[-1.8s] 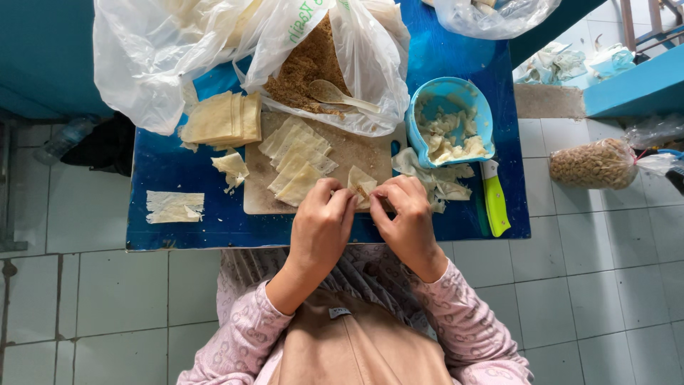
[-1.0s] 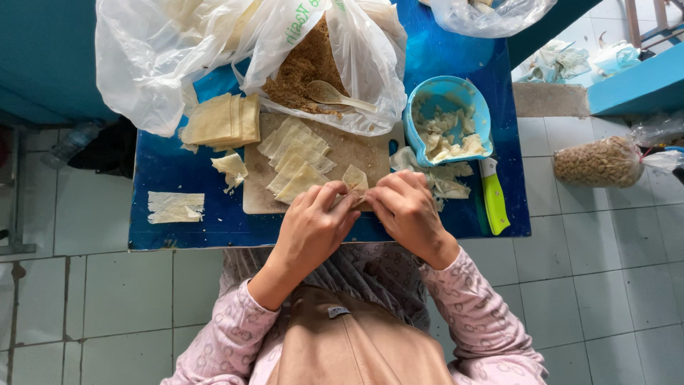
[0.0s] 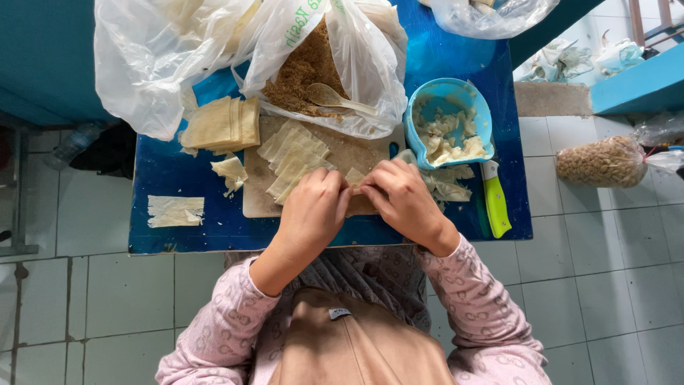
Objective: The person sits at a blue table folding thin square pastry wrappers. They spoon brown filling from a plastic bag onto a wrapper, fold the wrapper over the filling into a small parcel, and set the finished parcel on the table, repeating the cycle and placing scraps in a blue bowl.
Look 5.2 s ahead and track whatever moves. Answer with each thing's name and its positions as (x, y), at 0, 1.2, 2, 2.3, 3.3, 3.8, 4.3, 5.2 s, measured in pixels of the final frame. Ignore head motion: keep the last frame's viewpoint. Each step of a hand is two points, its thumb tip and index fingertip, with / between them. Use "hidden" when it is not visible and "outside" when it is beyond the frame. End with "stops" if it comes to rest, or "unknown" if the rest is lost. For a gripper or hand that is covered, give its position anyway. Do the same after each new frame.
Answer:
pale plastic spoon: (337, 101) (337, 101) (337, 101) (337, 101) (337, 101) (337, 101) (337, 101) (362, 123)
thin pastry wrapper: (294, 182) (294, 182) (294, 182) (294, 182) (294, 182) (321, 190) (348, 184) (348, 184)
left hand: (349, 191)/(340, 190) (343, 180)/(334, 178) (346, 184)/(352, 164) (340, 185)/(347, 167) (272, 168)/(268, 158) (287, 176)/(280, 173) (336, 193)/(325, 187) (328, 193)/(324, 171)
right hand: (364, 190)/(366, 187) (361, 177)/(367, 173) (360, 181)/(357, 172) (360, 178)/(359, 166) (470, 22)/(470, 21) (355, 202)/(353, 197) (355, 111)/(361, 103) (394, 123)/(388, 122)

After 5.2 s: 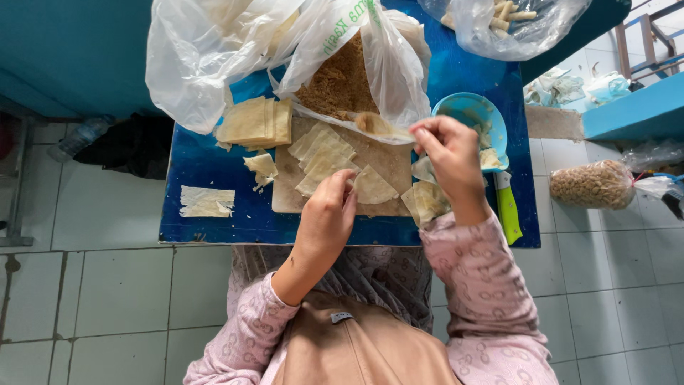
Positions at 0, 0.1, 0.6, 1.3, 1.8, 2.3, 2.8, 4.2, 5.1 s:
pale plastic spoon: (387, 129) (398, 161) (381, 192) (348, 98) stops
thin pastry wrapper: (373, 186) (373, 186) (375, 186) (372, 185) (368, 182) (369, 184) (373, 181) (374, 184) (363, 175)
left hand: (354, 193)/(352, 172) (353, 193)/(350, 172) (355, 191)/(348, 164) (366, 193)/(362, 191) (365, 194)/(359, 168) (360, 209)/(364, 191) (367, 186)/(358, 183) (353, 201)/(358, 171) (328, 172)/(321, 130)
right hand: (418, 131)/(412, 130) (427, 161)/(419, 160) (411, 233)/(402, 210) (387, 188)/(393, 186) (374, 186)/(377, 171) (384, 207)/(379, 192) (380, 188)/(384, 185) (383, 201)/(380, 179) (370, 182)/(370, 166)

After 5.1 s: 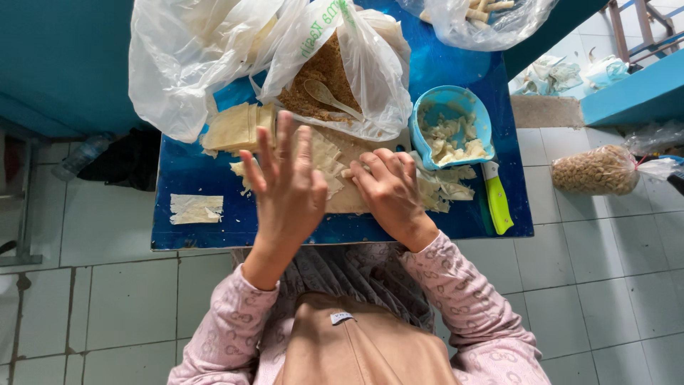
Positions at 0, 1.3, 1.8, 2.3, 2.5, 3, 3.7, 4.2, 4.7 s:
pale plastic spoon: (330, 98) (330, 98) (330, 98) (343, 94) (332, 93) (356, 99) (358, 191) (346, 126) (335, 95)
thin pastry wrapper: (328, 180) (320, 185) (350, 188) (350, 188) (350, 188) (350, 188) (342, 190) stops
left hand: (313, 172)/(303, 131) (295, 166)/(288, 163) (333, 194)/(321, 190) (335, 199)/(324, 195) (335, 195)/(329, 193) (328, 193)/(326, 178) (326, 197)/(315, 177) (334, 191)/(326, 170) (337, 196)/(332, 193)
right hand: (356, 179)/(355, 164) (355, 200)/(351, 192) (352, 114)/(358, 114) (364, 95)/(364, 94) (349, 85)/(347, 87) (377, 92)/(376, 95) (388, 210)/(385, 201) (373, 159)/(363, 142) (358, 186)/(363, 183)

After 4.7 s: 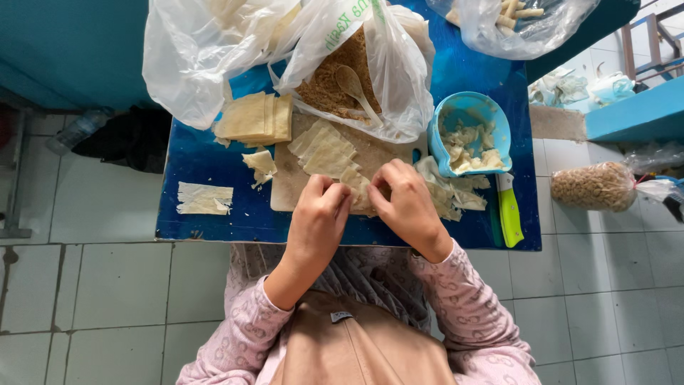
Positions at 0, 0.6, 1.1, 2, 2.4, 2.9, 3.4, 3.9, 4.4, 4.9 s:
left hand: (350, 197)/(345, 193) (348, 199)/(347, 182) (352, 217)/(349, 198) (349, 188)/(343, 185) (347, 207)/(347, 198) (354, 202)/(358, 177) (340, 211)/(347, 189) (317, 172)/(314, 139) (307, 153)/(302, 141) (306, 156)/(301, 151)
right hand: (371, 187)/(377, 185) (358, 191)/(364, 180) (367, 205)/(362, 193) (358, 192)/(357, 185) (363, 200)/(364, 194) (359, 198)/(359, 192) (362, 203)/(359, 191) (359, 195)/(354, 174) (540, 11)/(548, 3) (353, 186)/(349, 178)

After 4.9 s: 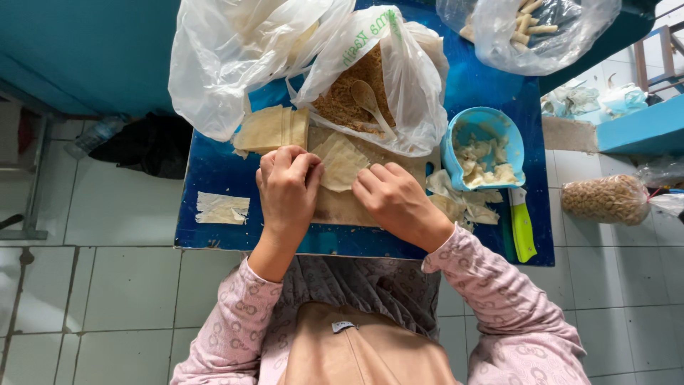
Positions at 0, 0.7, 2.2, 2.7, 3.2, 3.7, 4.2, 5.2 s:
pale plastic spoon: (372, 105) (368, 104) (368, 199) (359, 107) stops
thin pastry wrapper: (346, 169) (377, 190) (357, 195) (363, 197) (361, 191) (355, 196) (353, 190) (352, 198)
left hand: (321, 168)/(316, 163) (362, 193)/(351, 191) (339, 198)/(333, 177) (350, 196)/(345, 189) (354, 198)/(348, 198) (350, 201)/(347, 183) (351, 214)/(349, 195) (343, 205)/(343, 184)
right hand: (367, 198)/(363, 191) (382, 123)/(392, 127) (399, 237)/(392, 223) (386, 157)/(382, 136) (376, 188)/(373, 178) (357, 195)/(364, 186) (369, 216)/(362, 195) (362, 203)/(358, 194)

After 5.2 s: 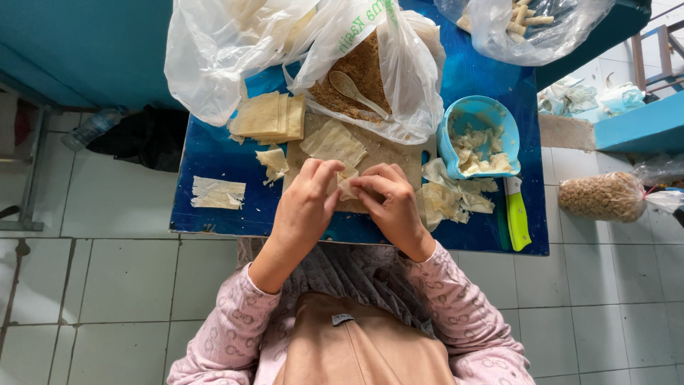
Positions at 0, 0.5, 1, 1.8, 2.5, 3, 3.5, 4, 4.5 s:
thin pastry wrapper: (347, 185) (348, 183) (346, 178) (353, 179) (351, 181) (351, 182) (350, 195) (354, 193) (400, 150)
left hand: (338, 191)/(338, 170) (342, 204)/(339, 189) (342, 180)/(333, 174) (344, 185)/(344, 181) (349, 184)/(342, 178) (339, 193)/(349, 174) (348, 202)/(345, 188) (332, 206)/(352, 175) (316, 139)/(316, 111)
right hand: (357, 190)/(353, 181) (362, 203)/(359, 191) (353, 189)/(354, 181) (355, 192)/(356, 186) (360, 189)/(357, 183) (357, 193)/(355, 177) (355, 196)/(354, 189) (360, 201)/(358, 181) (411, 161)/(413, 156)

